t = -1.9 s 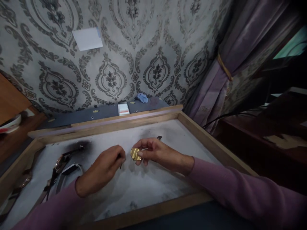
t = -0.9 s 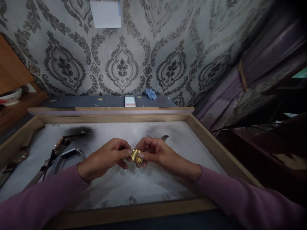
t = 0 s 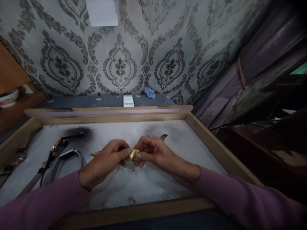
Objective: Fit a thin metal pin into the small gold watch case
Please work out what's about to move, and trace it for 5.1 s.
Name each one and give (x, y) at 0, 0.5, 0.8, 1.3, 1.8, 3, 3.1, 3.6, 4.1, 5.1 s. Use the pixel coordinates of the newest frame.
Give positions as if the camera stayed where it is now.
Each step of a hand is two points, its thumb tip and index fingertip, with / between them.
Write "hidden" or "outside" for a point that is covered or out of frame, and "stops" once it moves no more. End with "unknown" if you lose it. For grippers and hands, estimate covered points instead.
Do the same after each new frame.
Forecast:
small gold watch case: (135, 155) (135, 154) (135, 154) (135, 154) (135, 153) (131, 141) (129, 142) (131, 148) (130, 150) (129, 148)
slim silver metal tool: (148, 135) hidden hidden hidden hidden hidden hidden (155, 139) (153, 132) (145, 142)
left hand: (136, 150)/(131, 155) (137, 149)/(132, 155) (137, 148)/(132, 156) (136, 146)/(133, 155) (135, 144)/(133, 151) (135, 142)/(130, 146) (134, 143)/(128, 146) (137, 149)/(130, 151) (137, 148)/(130, 151) (136, 145)/(131, 150)
right hand: (133, 157)/(137, 154) (134, 155)/(138, 155) (134, 156)/(138, 154) (134, 155)/(138, 154) (134, 152)/(138, 151) (138, 149)/(137, 141) (144, 141)/(146, 136) (163, 143)/(159, 143) (152, 133)/(154, 135) (144, 140)/(135, 130)

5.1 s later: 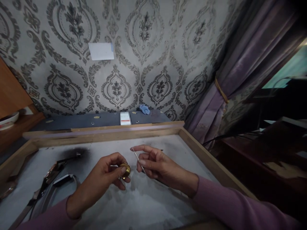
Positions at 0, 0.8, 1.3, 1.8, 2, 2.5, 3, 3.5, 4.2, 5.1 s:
small gold watch case: (125, 171) (125, 170) (125, 172) (125, 173) (125, 174) (125, 175) stops
slim silver metal tool: (140, 163) (138, 164) (138, 166) (136, 167) (136, 167) (136, 169) (136, 170) (136, 171) stops
left hand: (132, 166)/(127, 172) (130, 168)/(130, 170) (131, 170)/(131, 171) (131, 171)/(131, 173) (131, 172)/(130, 175) (133, 173)/(130, 176) (130, 175)/(129, 177) (131, 177)/(129, 178) (130, 177)/(129, 179) (130, 178)/(130, 181)
right hand: (139, 161)/(131, 150) (137, 167)/(138, 172) (139, 167)/(136, 172) (138, 167)/(136, 174) (138, 168)/(136, 174) (137, 170)/(136, 177) (138, 170)/(137, 179) (137, 171)/(137, 179) (137, 170)/(138, 180) (137, 172)/(140, 182)

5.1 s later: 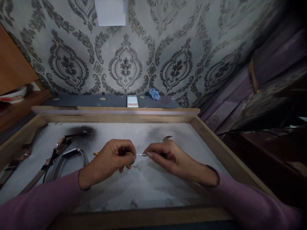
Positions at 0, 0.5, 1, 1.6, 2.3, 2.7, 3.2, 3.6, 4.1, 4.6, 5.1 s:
right hand: (145, 154)/(147, 164) (146, 154)/(144, 161) (146, 155)/(145, 161) (147, 153)/(147, 162) (145, 155)/(147, 164) (144, 156)/(147, 165) (146, 155)/(147, 164) (145, 156)/(148, 164) (144, 156)/(146, 166) (146, 154)/(154, 166) (146, 148)/(145, 154)

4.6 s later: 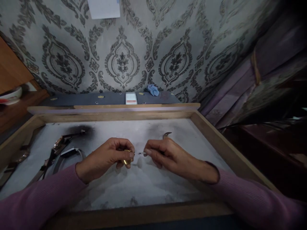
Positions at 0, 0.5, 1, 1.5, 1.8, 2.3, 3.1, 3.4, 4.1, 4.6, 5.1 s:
small gold watch case: (128, 158) (126, 158) (125, 156) (125, 156) (127, 155) (127, 156) (128, 156) (127, 155) (130, 153) (128, 149) (130, 150)
slim silver metal tool: (143, 153) (143, 150) (162, 132) hidden hidden hidden hidden hidden hidden hidden hidden
left hand: (138, 156)/(135, 156) (137, 155)/(133, 155) (136, 151)/(132, 153) (138, 149)/(133, 152) (137, 153)/(134, 155) (136, 153)/(134, 155) (136, 153)/(134, 155) (136, 153)/(135, 156) (137, 159)/(137, 152) (138, 152)/(137, 147) (139, 156)/(136, 154)
right hand: (144, 151)/(153, 163) (144, 145)/(143, 152) (150, 130)/(157, 138) (130, 157)/(135, 156) (133, 151)/(139, 155) (134, 150)/(139, 155) (132, 155)/(137, 156) (134, 152)/(138, 155) (138, 145)/(141, 150) (138, 148)/(140, 153) (138, 149)/(140, 154)

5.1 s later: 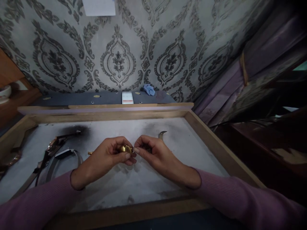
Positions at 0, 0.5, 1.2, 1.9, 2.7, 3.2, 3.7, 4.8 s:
left hand: (135, 155)/(133, 153) (135, 155)/(131, 152) (135, 155)/(132, 153) (134, 154)/(132, 151) (135, 154)/(132, 152) (134, 154)/(132, 151) (135, 153)/(131, 152) (136, 151)/(136, 147)

